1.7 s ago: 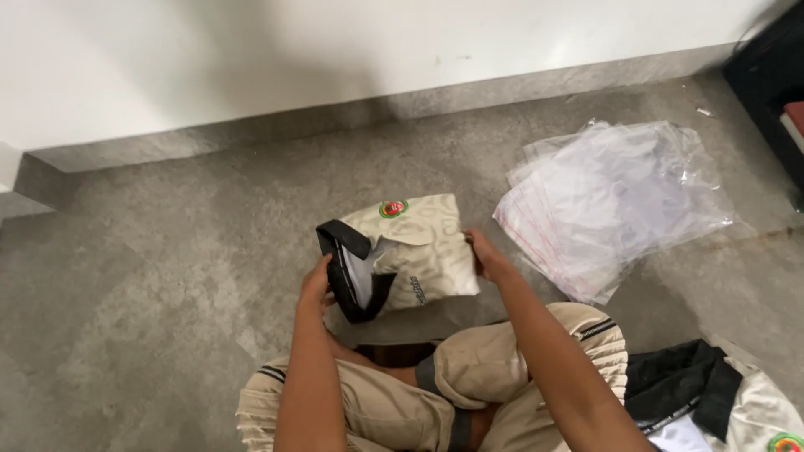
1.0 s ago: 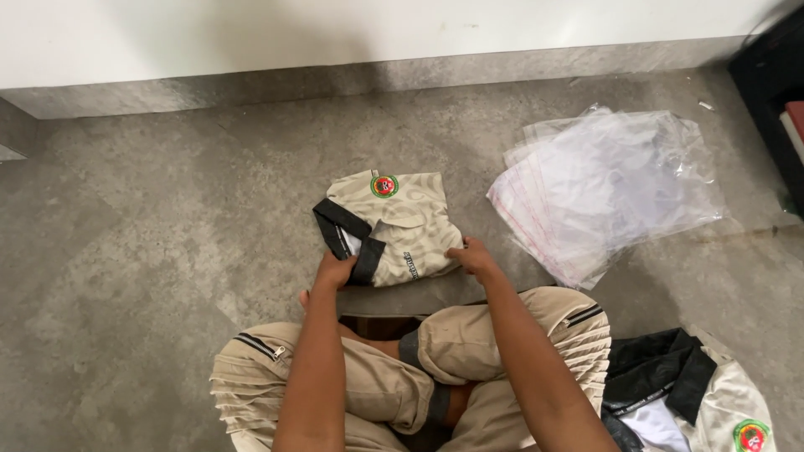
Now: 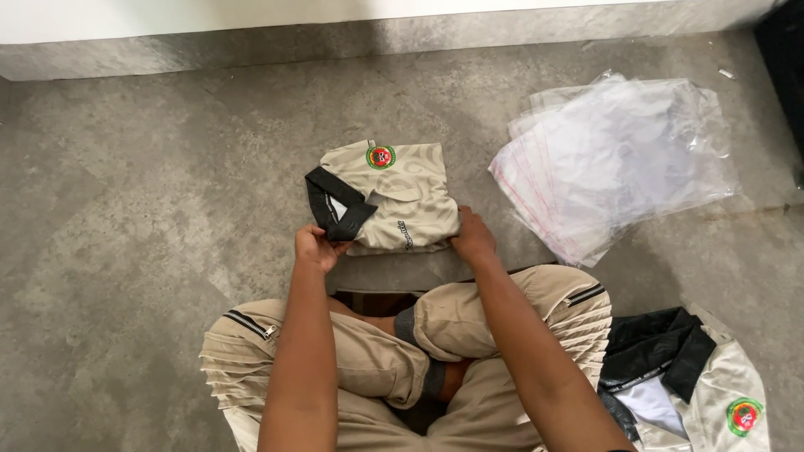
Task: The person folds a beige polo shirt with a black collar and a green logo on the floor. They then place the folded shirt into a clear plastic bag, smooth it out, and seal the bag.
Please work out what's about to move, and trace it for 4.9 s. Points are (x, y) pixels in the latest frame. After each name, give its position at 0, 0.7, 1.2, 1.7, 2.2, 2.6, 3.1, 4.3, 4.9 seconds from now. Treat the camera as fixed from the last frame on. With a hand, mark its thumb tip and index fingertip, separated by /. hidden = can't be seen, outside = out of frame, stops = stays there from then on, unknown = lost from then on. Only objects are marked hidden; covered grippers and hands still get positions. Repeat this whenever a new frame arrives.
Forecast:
left hand: (322, 231)/(327, 227) (336, 246)/(339, 245) (350, 259)/(354, 259) (321, 213)/(333, 239) (354, 230)/(323, 240) (346, 217)/(315, 229) (361, 243)/(328, 239) (350, 233)/(337, 235) (363, 256)/(347, 260)
right hand: (451, 238)/(458, 211) (452, 233)/(460, 222) (464, 233)/(465, 222) (462, 237)/(462, 229) (452, 236)/(461, 233) (450, 236)/(459, 233) (441, 232)/(452, 227) (460, 219)/(469, 223) (444, 213)/(451, 201)

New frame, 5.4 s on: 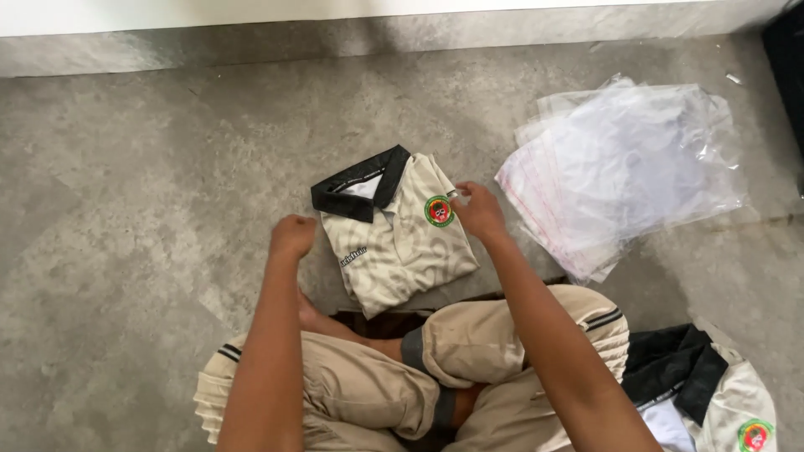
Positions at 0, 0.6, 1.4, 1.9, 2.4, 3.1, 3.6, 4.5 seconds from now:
left hand: (312, 222)/(315, 234) (329, 185)/(322, 190) (354, 270)/(348, 273) (355, 267)/(345, 270) (368, 286)/(354, 288) (362, 279)/(341, 276) (352, 263)/(338, 268) (335, 235)/(324, 238)
right hand: (451, 200)/(458, 187) (431, 185)/(432, 182) (400, 219)/(400, 205) (385, 317)/(355, 288) (377, 302)/(365, 280) (455, 233)/(460, 229) (456, 239)/(462, 235) (458, 209)/(465, 208)

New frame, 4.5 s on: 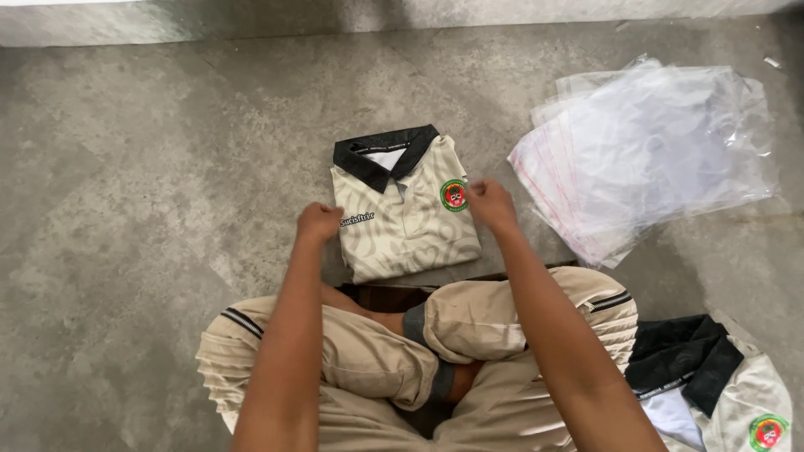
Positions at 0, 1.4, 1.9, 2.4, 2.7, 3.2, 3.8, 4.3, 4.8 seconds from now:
left hand: (342, 211)/(332, 214) (339, 162)/(335, 167) (329, 175)/(329, 189) (370, 280)/(349, 281) (387, 294)/(356, 280) (378, 270)/(344, 274) (373, 264)/(352, 271) (377, 248)/(359, 248) (361, 237)/(332, 239)
right hand: (467, 190)/(474, 189) (440, 159)/(448, 148) (445, 168)/(459, 156) (451, 231)/(465, 225) (461, 230)/(470, 225) (460, 227)/(474, 224) (466, 221)/(477, 215) (465, 217)/(475, 214) (463, 226)/(475, 217)

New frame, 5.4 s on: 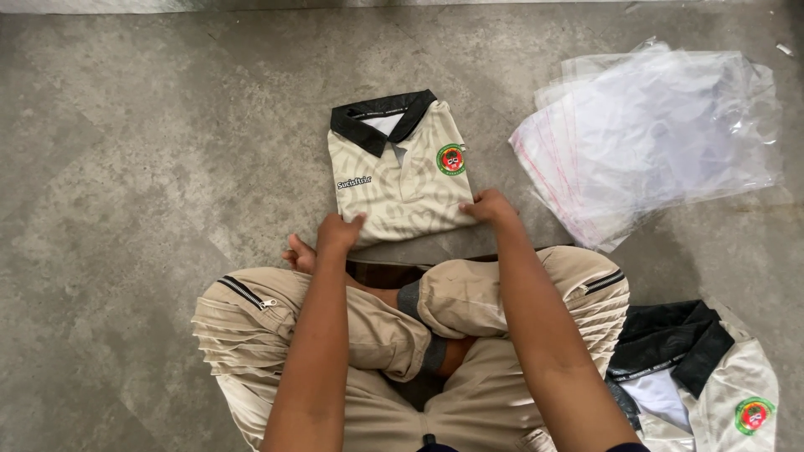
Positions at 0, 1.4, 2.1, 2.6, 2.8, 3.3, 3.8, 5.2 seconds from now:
beige polo shirt with black collar: (400, 169) (399, 173) (401, 172) (399, 173) (401, 176) (405, 183) stops
left hand: (363, 217)/(345, 218) (357, 225)/(345, 230) (355, 201)/(348, 209) (351, 203)/(338, 211) (355, 212)/(341, 220) (368, 206)/(352, 192) (397, 222)/(390, 198) (593, 169)/(592, 164)
right hand: (463, 205)/(472, 205) (472, 201)/(477, 198) (464, 188)/(469, 189) (457, 199)/(467, 197) (460, 200)/(470, 199) (449, 191)/(452, 173) (402, 221)/(405, 193) (612, 212)/(626, 187)

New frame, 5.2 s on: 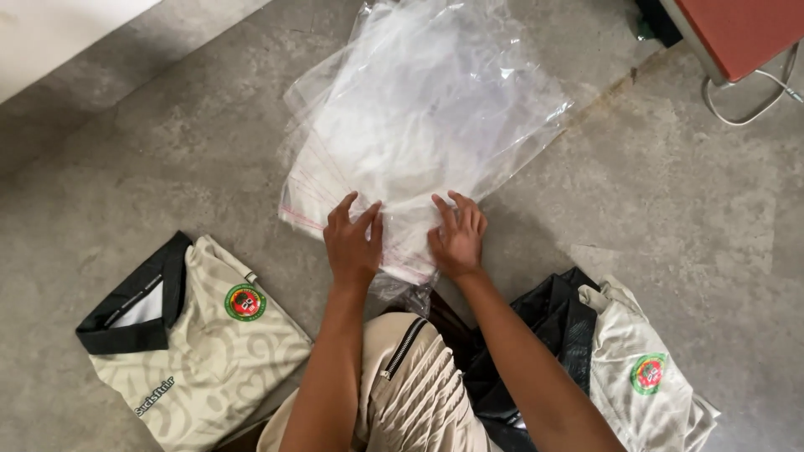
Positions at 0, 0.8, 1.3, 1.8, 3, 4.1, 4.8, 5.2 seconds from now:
beige polo shirt with black collar: (195, 345) (195, 345) (195, 345) (195, 345) (195, 345) (223, 330) stops
clear plastic bag: (421, 144) (414, 151) (246, 222) (125, 334) (144, 340) (56, 389) (17, 419) (52, 389)
left hand: (378, 215)/(377, 206) (381, 249)/(386, 224) (216, 312)/(221, 293) (188, 421)/(192, 410) (89, 426)/(75, 432) (94, 449)/(101, 448) outside (153, 415)/(134, 408)
right hand: (437, 227)/(433, 196) (440, 226)/(431, 208) (296, 277)/(295, 258) (201, 383)/(177, 341) (229, 358)/(202, 333) (245, 300)/(256, 271) (250, 305)/(276, 279) (232, 299)/(259, 284)

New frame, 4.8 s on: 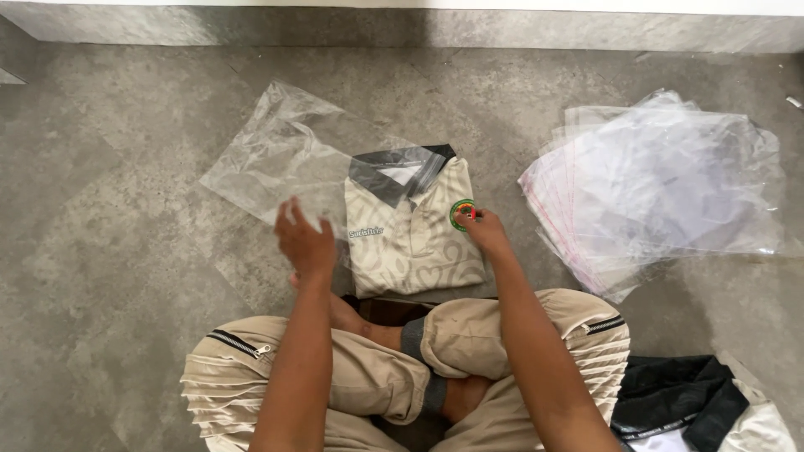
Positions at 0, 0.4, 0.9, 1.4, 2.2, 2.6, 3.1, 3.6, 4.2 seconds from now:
beige polo shirt with black collar: (412, 222) (412, 223) (457, 200) (446, 202) (429, 216) (415, 224) stops
clear plastic bag: (314, 173) (303, 177) (296, 185) (239, 152) stops
left hand: (320, 222)/(292, 202) (347, 240)/(329, 228) (341, 234)/(319, 227) (397, 247)/(392, 261) (370, 222)/(366, 224) (372, 228)/(354, 236) (379, 235)/(357, 235) (384, 258)/(358, 252) (382, 247)/(373, 258)
right hand: (454, 215)/(469, 214) (453, 201)/(460, 208) (514, 204)/(514, 210) (489, 223)/(493, 228) (466, 239)/(461, 254) (434, 273)/(439, 283) (445, 280)/(434, 255) (429, 283)/(433, 260) (365, 189)/(358, 180)

